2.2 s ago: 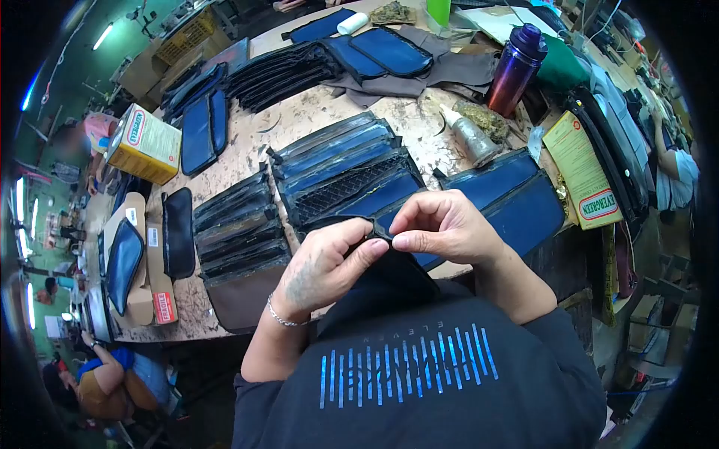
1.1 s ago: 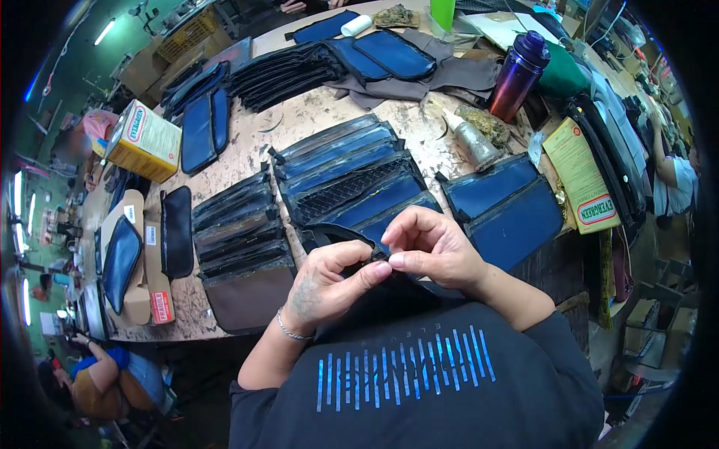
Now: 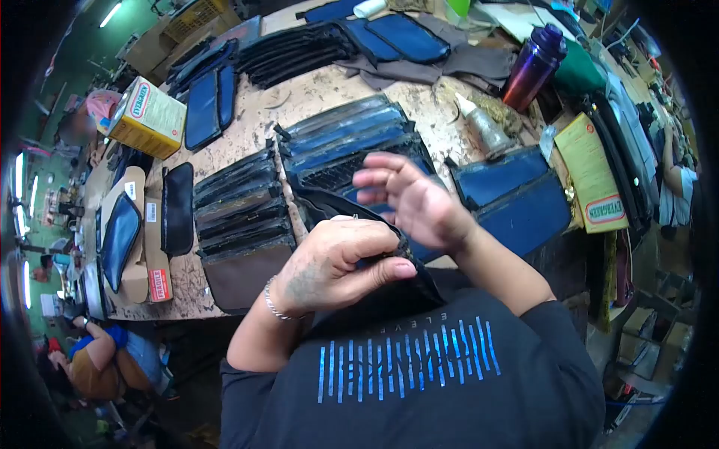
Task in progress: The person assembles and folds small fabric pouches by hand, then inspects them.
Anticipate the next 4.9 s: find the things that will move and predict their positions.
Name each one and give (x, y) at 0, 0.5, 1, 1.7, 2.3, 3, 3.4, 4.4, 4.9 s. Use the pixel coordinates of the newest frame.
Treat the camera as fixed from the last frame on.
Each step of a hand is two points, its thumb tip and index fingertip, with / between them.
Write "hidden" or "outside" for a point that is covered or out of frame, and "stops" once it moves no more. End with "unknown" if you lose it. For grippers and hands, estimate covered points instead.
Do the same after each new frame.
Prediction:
blue zipper pouch with black trim: (376, 275) (365, 209) (382, 214) (375, 163) (403, 184) (361, 193) (362, 198) (349, 213) (351, 208)
left hand: (415, 273)/(377, 264) (358, 239)/(350, 205) (368, 245)/(367, 224) (314, 200)/(318, 194) (405, 220)/(389, 183) (377, 216)/(369, 195) (373, 232)/(368, 212) (370, 255)/(357, 238) (374, 246)/(370, 233)
right hand: (430, 200)/(368, 158) (391, 218)/(399, 188) (400, 230)/(398, 201) (488, 127)/(462, 62) (406, 144)/(382, 128) (385, 226)/(384, 193) (384, 210)/(385, 195) (374, 236)/(377, 207) (380, 226)/(377, 192)

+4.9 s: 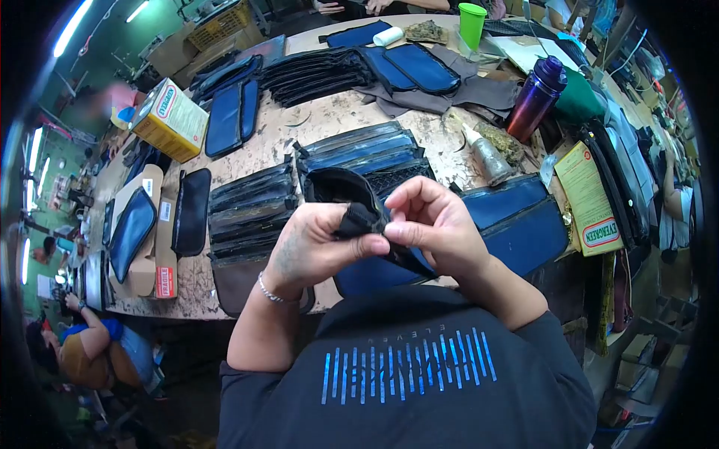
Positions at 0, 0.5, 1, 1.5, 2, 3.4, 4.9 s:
blue zipper pouch with black trim: (365, 219) (399, 185) (383, 181) (346, 185) (346, 183) (348, 220) (348, 220)
left hand: (386, 248)/(382, 238) (377, 210)/(390, 163) (358, 188)/(375, 163) (255, 181)/(339, 175) (262, 167)/(346, 168) (274, 167)/(297, 176) (224, 161)/(254, 175)
right hand: (392, 231)/(391, 203) (415, 183)/(402, 167) (406, 184)/(396, 161) (365, 217)/(352, 178) (363, 218)/(355, 172) (510, 141)/(516, 143) (479, 131)/(489, 118)

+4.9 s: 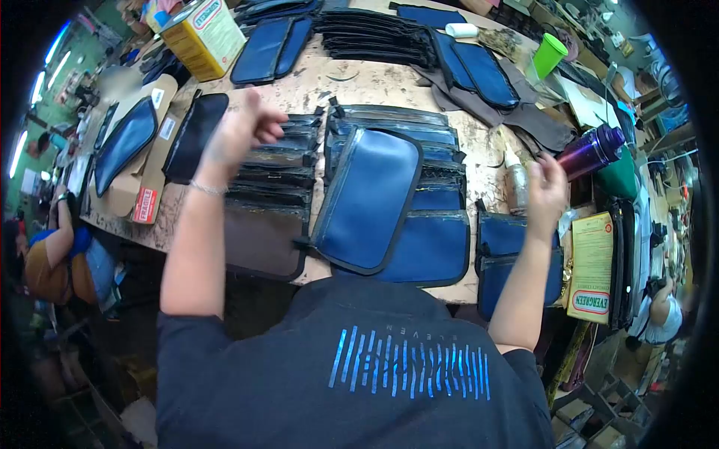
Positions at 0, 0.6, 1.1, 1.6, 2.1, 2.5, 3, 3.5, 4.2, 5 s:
blue zipper pouch with black trim: (366, 200) (379, 194) (472, 193) (422, 213) (428, 223) (424, 227) (428, 235) (422, 241) (422, 251) (450, 255)
left hand: (257, 91)/(282, 117) (371, 128)/(374, 132) (461, 178)/(469, 149) (405, 207)/(402, 179) (423, 235)/(423, 206) (414, 248)/(412, 224) (419, 249)/(428, 231) (424, 265)/(418, 259) (409, 290)/(408, 280) (437, 303)/(444, 289)
right hand: (530, 164)/(543, 155) (432, 131)/(430, 129) (540, 193)/(517, 110) (441, 205)/(444, 167) (455, 218)/(455, 192) (438, 252)/(442, 211) (438, 261)/(451, 234) (431, 276)/(439, 259) (436, 295)/(446, 291) (462, 308)/(469, 296)

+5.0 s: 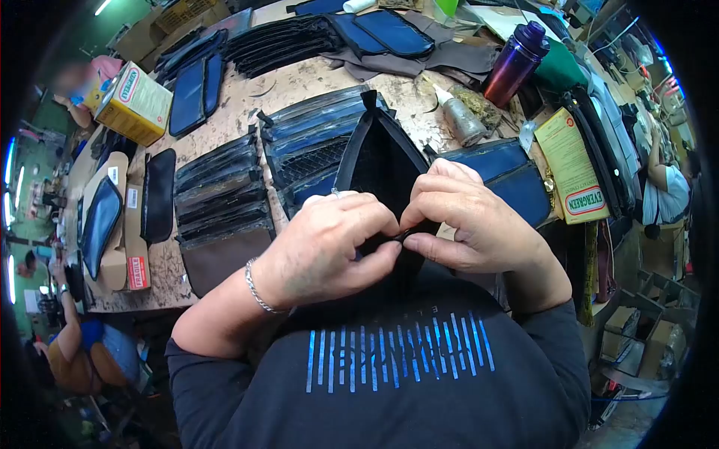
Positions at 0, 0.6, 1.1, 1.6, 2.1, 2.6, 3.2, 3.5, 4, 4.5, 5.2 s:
blue zipper pouch with black trim: (393, 202) (401, 203) (409, 203) (378, 217) (381, 211) (384, 207) (387, 207) (387, 206) (388, 207) (389, 210) (385, 212)
left hand: (387, 249)/(386, 232) (390, 239)/(386, 236) (379, 221)/(389, 186) (358, 199)/(360, 187) (386, 186)/(383, 174) (418, 181)/(410, 180) (419, 184)/(415, 178) (417, 180)/(411, 179) (420, 178)/(415, 180) (425, 176)/(410, 182) (400, 180)/(398, 185)
right hand: (416, 245)/(417, 231) (434, 252)/(435, 236) (433, 235)/(440, 225) (413, 170)/(411, 185) (432, 176)/(424, 171) (439, 176)/(428, 160) (432, 183)/(426, 164) (432, 177)/(431, 159) (435, 171)/(437, 158) (434, 174)/(438, 163) (435, 181)/(438, 164)

